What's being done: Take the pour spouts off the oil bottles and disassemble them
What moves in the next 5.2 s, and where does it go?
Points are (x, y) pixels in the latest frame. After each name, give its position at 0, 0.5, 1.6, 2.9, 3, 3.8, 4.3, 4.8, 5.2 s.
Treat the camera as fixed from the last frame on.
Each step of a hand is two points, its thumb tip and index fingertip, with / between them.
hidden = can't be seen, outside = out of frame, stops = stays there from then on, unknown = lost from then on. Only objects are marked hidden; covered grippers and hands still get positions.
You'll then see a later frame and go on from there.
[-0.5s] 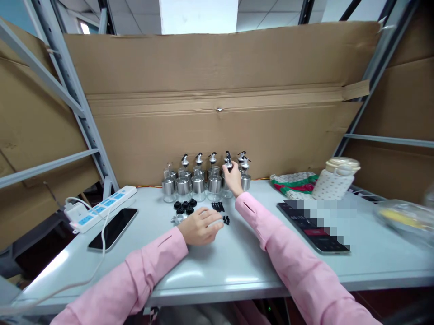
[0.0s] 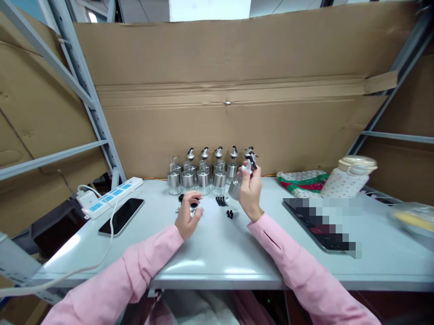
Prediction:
glass oil bottle with steel sleeve: (237, 186) (216, 218) (218, 223) (240, 185) (237, 184) (233, 179) stops
silver pour spout with black stopper: (249, 166) (217, 191) (221, 187) (249, 161) (247, 162) (226, 189) (210, 209) (214, 215) (217, 218)
black spout lever: (253, 162) (222, 183) (227, 181) (253, 158) (249, 160) (227, 183) (210, 201) (215, 205) (217, 207)
left hand: (198, 207)/(199, 195) (232, 231)/(226, 214) (231, 235)/(224, 215) (226, 227)/(220, 211) (226, 227)/(221, 211) (224, 222)/(217, 207) (218, 215)/(214, 213) (212, 200)/(215, 222) (218, 205)/(219, 225)
right hand: (246, 169)/(243, 163) (219, 194)/(210, 190) (228, 189)/(217, 188) (238, 161)/(250, 156) (236, 163)/(245, 159) (217, 192)/(216, 190) (208, 209)/(206, 199) (211, 217)/(212, 202) (215, 218)/(216, 206)

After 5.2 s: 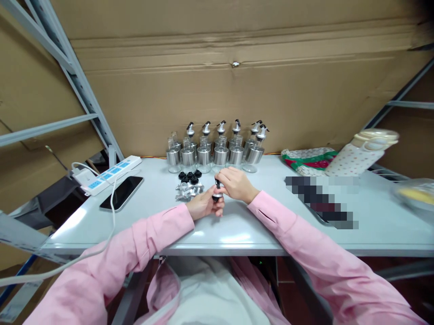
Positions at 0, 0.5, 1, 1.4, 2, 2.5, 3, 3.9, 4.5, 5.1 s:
silver pour spout with black stopper: (217, 194) (217, 195) (218, 197) (222, 201) (216, 192) stops
black spout lever: (218, 183) (219, 184) (219, 176) (226, 177) (233, 177) (231, 178) stops
small black spout cap: hidden hidden hidden (225, 187) (216, 179) stops
left hand: (219, 182)/(219, 201) (219, 184)/(218, 201) (221, 185)/(220, 204) (228, 193)/(222, 208) (215, 182)/(219, 199) stops
right hand: (216, 193)/(217, 182) (213, 192)/(220, 184) (214, 188)/(220, 186) (224, 165)/(228, 175) (236, 171)/(238, 177) (236, 176)/(229, 175) (231, 178)/(232, 178) (235, 172)/(228, 169) (225, 184)/(222, 183) (232, 180)/(231, 182)

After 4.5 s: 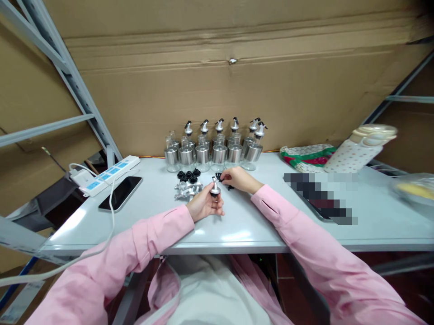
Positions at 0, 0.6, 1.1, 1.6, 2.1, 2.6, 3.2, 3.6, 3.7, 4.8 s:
small black spout cap: hidden hidden hidden hidden hidden hidden (240, 179) (240, 185) (240, 185) (235, 188)
right hand: (224, 182)/(221, 181) (231, 179)/(230, 180) (220, 178)/(218, 177) (224, 175)/(226, 175) (240, 189)/(232, 184) (235, 188)/(231, 187) (243, 181)/(242, 179) (244, 188)/(237, 184) (244, 188)/(236, 185) (229, 178)/(229, 176)

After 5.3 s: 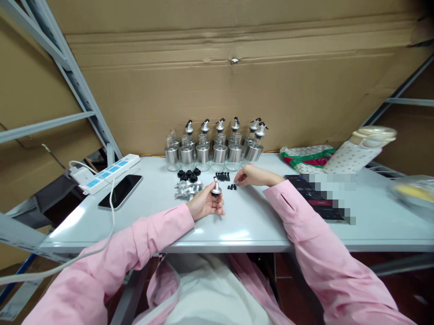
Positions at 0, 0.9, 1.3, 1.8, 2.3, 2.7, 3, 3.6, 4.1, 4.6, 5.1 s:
right hand: (240, 185)/(235, 184) (235, 188)/(233, 187) (241, 186)/(235, 185) (235, 193)/(227, 187) (228, 193)/(224, 188) (229, 191)/(227, 189) (234, 194)/(228, 187) (221, 191)/(219, 190) (226, 189)/(223, 188) stops

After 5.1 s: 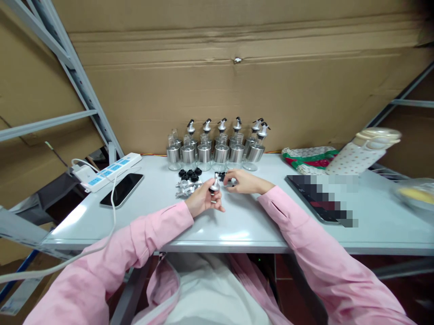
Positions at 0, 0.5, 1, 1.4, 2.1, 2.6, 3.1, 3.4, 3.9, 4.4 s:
small black spout cap: (216, 174) (217, 173) (218, 176) hidden hidden (231, 184) (230, 187) (229, 188) (229, 190) hidden
left hand: (215, 175)/(215, 191) (210, 174)/(208, 193) (211, 179)/(208, 197) (216, 187)/(217, 199) (216, 182)/(218, 197) (215, 184)/(219, 198) (216, 184)/(219, 198) (217, 183)/(219, 198) (216, 179)/(216, 200) (212, 164)/(205, 184)
right hand: (228, 188)/(224, 186) (220, 175)/(211, 171) (219, 176)/(215, 180) (224, 165)/(228, 175) (230, 181)/(236, 179) (233, 181)/(232, 184) (229, 180)/(230, 187) (227, 182)/(230, 189) (222, 178)/(225, 184) (220, 180)/(213, 174)

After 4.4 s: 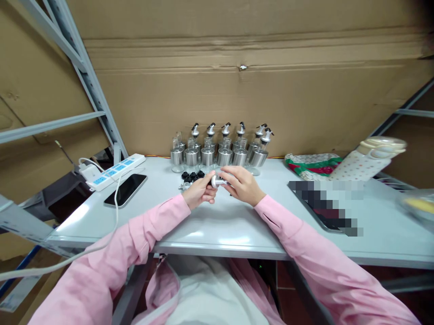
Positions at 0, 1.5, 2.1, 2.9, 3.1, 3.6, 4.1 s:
left hand: (215, 168)/(208, 188) (210, 181)/(208, 173) (207, 179)/(206, 182) (211, 170)/(212, 187) (211, 173)/(214, 184) (208, 175)/(208, 183) (209, 180)/(207, 173)
right hand: (223, 184)/(216, 177) (219, 175)/(217, 180) (214, 182)/(211, 176) (219, 185)/(213, 181) (219, 182)/(215, 179) (216, 182)/(216, 177) (220, 171)/(225, 185)

